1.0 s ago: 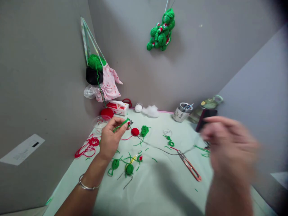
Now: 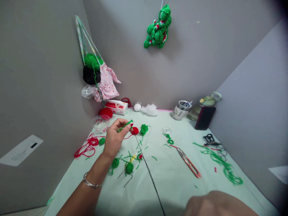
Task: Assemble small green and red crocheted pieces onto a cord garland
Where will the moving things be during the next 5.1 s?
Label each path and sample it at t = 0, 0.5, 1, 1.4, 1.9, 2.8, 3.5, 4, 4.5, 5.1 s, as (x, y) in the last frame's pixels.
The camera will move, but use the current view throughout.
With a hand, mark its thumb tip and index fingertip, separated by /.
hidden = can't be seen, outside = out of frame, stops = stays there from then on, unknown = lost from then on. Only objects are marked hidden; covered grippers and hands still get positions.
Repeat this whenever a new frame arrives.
small red, white and green crocheted piece: (130, 124) (140, 129) (145, 134) (145, 134) (145, 135) (153, 143) (138, 134) (144, 140) (148, 142) (149, 143)
sewing needle threaded with black yarn: (158, 133) (168, 130) (151, 136) (150, 137) (151, 136) (154, 140) (196, 121) (163, 126) (157, 138) (161, 140)
left hand: (131, 125)/(129, 125) (139, 130)/(137, 128) (145, 134)/(142, 134) (146, 135)/(142, 135) (145, 136)/(146, 136) (153, 143)/(151, 142) (136, 132)/(135, 132) (142, 137)/(140, 138) (146, 140)/(145, 140) (147, 139)/(146, 141)

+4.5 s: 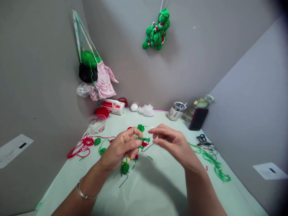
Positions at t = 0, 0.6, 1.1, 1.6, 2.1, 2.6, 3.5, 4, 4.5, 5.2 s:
small red, white and green crocheted piece: (145, 142) (145, 142) (148, 137) (145, 135) (146, 136) (147, 138) (149, 139) (137, 130) (127, 121) (140, 131)
sewing needle threaded with black yarn: (153, 138) (157, 140) (153, 139) (156, 129) (152, 138) (152, 138) (151, 138) (177, 150) (219, 128) (145, 141)
left hand: (143, 140)/(142, 140) (144, 139)/(142, 140) (147, 140)/(144, 140) (142, 135)/(138, 140) (143, 136)/(138, 141) (143, 138)/(139, 142) (148, 139)/(145, 142) (137, 133)/(133, 136) (125, 123)/(122, 126) (139, 133)/(136, 136)
right hand: (154, 137)/(151, 134) (152, 144)/(148, 134) (152, 137)/(150, 142) (161, 135)/(155, 125) (165, 139)/(156, 141) (162, 139)/(155, 142) (157, 143)/(148, 138) (187, 140)/(176, 138) (237, 127)/(225, 119) (148, 144)/(145, 148)

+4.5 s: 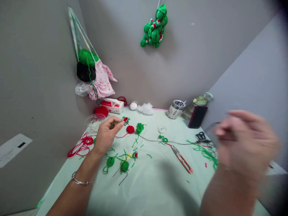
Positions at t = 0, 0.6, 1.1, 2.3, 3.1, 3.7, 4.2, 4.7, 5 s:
small red, white and green crocheted piece: (126, 120) (139, 129) (128, 121) (135, 128) (139, 130) (141, 132) (145, 137) (146, 136) (141, 133)
sewing needle threaded with black yarn: (217, 124) (143, 138) hidden (147, 132) (144, 133) (147, 133) (148, 137) (150, 136) (144, 135)
left hand: (123, 122)/(121, 125) (137, 131)/(134, 134) (126, 122)/(124, 127) (137, 128)/(136, 125) (139, 130)/(137, 127) (142, 135)/(140, 132) (136, 141)/(148, 139) (142, 134)/(144, 133) (142, 134)/(142, 136)
right hand: (234, 123)/(223, 115) (146, 141)/(143, 146) unknown

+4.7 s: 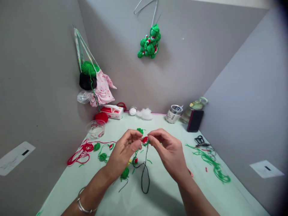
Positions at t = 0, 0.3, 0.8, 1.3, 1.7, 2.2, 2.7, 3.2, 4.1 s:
small red, white and green crocheted piece: (145, 140) (140, 138) (126, 130) (125, 129) (131, 133) (124, 127) (137, 136) (138, 137) (143, 143)
sewing needle threaded with black yarn: (148, 140) (143, 140) (192, 126) (164, 129) (147, 130) (176, 131) (145, 138) (145, 140) (149, 142)
left hand: (141, 139)/(143, 138) (141, 139)/(141, 141) (124, 130)/(122, 132) (124, 129)/(121, 131) (132, 133)/(128, 136) (123, 127)/(119, 131) (137, 137)/(134, 139) (138, 138)/(134, 140) (141, 142)/(139, 145)
right hand: (149, 136)/(148, 139) (147, 141)/(142, 140) (193, 124)/(189, 129) unknown

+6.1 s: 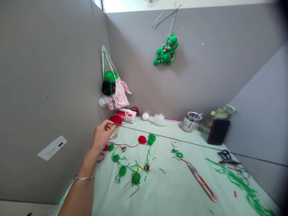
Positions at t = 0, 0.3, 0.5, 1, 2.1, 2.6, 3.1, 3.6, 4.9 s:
small red, white and green crocheted piece: (116, 124) (139, 131) (151, 140) (147, 137) (155, 143) (156, 144) (157, 146) (158, 144) (138, 132)
sewing needle threaded with black yarn: hidden (179, 146) (156, 148) (157, 165) (160, 147) (160, 148) (160, 150) (159, 144) (223, 141)
left hand: (117, 125)/(114, 125) (138, 132)/(136, 132) (150, 143)/(148, 142) (146, 139)/(144, 139) (153, 144)/(152, 145) (154, 144)/(153, 146) (155, 148)/(155, 148) (157, 148)/(155, 148) (137, 132)/(135, 133)

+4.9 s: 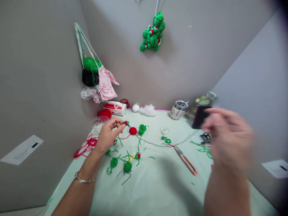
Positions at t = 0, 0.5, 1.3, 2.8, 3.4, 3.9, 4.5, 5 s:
small red, white and green crocheted piece: (126, 123) (139, 131) (142, 134) (157, 144) (160, 146) (161, 146) (162, 153) (163, 153)
sewing needle threaded with black yarn: (205, 124) (145, 137) (146, 186) stops
orange-handled thread snips: (185, 160) (185, 160) (185, 160) (169, 149) (169, 150) (167, 152) (192, 150) (192, 150)
left hand: (125, 124)/(123, 124) (138, 133)/(136, 133) (140, 134)/(139, 134) (157, 144)/(156, 146) (160, 148)/(158, 149) (160, 149)/(158, 149) (162, 153)/(160, 154) (159, 148)/(159, 147)
right hand: (211, 119)/(197, 123) (147, 136)/(144, 140) (176, 147)/(168, 142) (165, 154)/(163, 147) (165, 155)/(163, 148) (166, 156)/(162, 149) (165, 154)/(163, 155) (171, 160)/(163, 156)

